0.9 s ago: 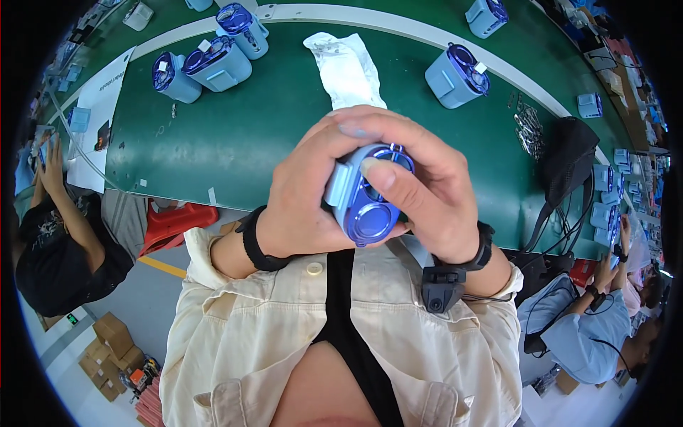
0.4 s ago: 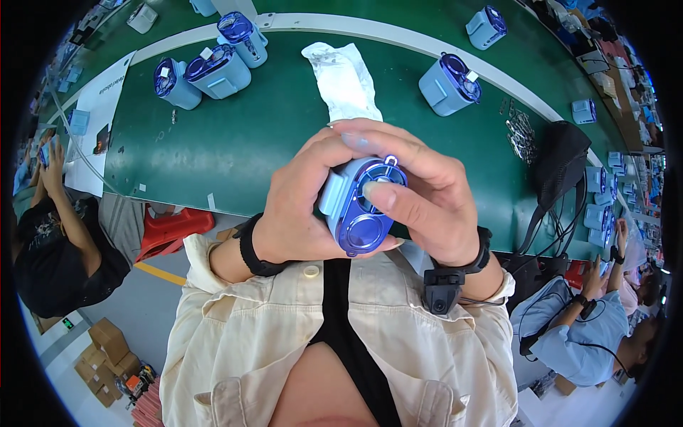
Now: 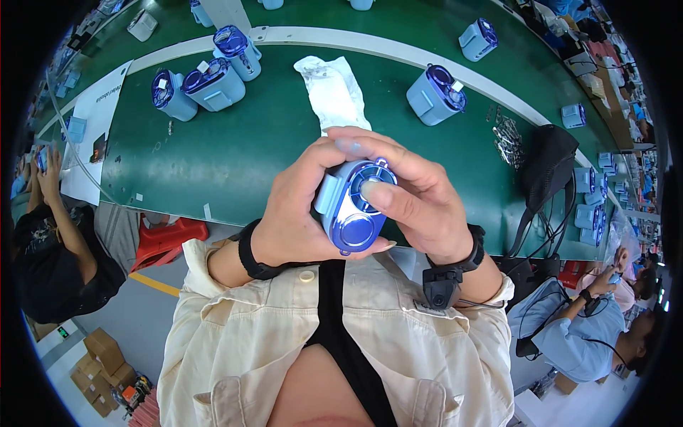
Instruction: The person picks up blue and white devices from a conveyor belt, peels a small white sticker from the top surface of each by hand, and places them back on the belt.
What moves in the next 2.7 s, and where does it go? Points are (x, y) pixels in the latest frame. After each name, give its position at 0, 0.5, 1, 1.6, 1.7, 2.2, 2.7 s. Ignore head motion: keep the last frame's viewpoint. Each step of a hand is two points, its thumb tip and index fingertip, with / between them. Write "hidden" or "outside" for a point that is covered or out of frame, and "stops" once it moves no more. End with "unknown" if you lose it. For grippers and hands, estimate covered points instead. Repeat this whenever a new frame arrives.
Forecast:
light blue device with dark blue top: (354, 205) (364, 173) (447, 22) (461, 24) stops
light blue device with dark blue top: (435, 95) (435, 95) (435, 95) (420, 143) (393, 221) (361, 200) (369, 223)
small white square sticker: (457, 85) (457, 85) (457, 85) (431, 126) (425, 135) (381, 202) (379, 208)
left hand: (378, 249)/(359, 159) (387, 220)/(340, 121) (343, 194)/(267, 98) (363, 208)/(335, 92) (367, 245)/(375, 114) (379, 235)/(346, 152) (376, 260)/(361, 172)
right hand: (373, 200)/(342, 142) (349, 222)/(370, 95) (439, 21)/outside (427, 164)/(418, 74) (414, 222)/(376, 130) (382, 212)/(389, 185) (397, 214)/(387, 189)

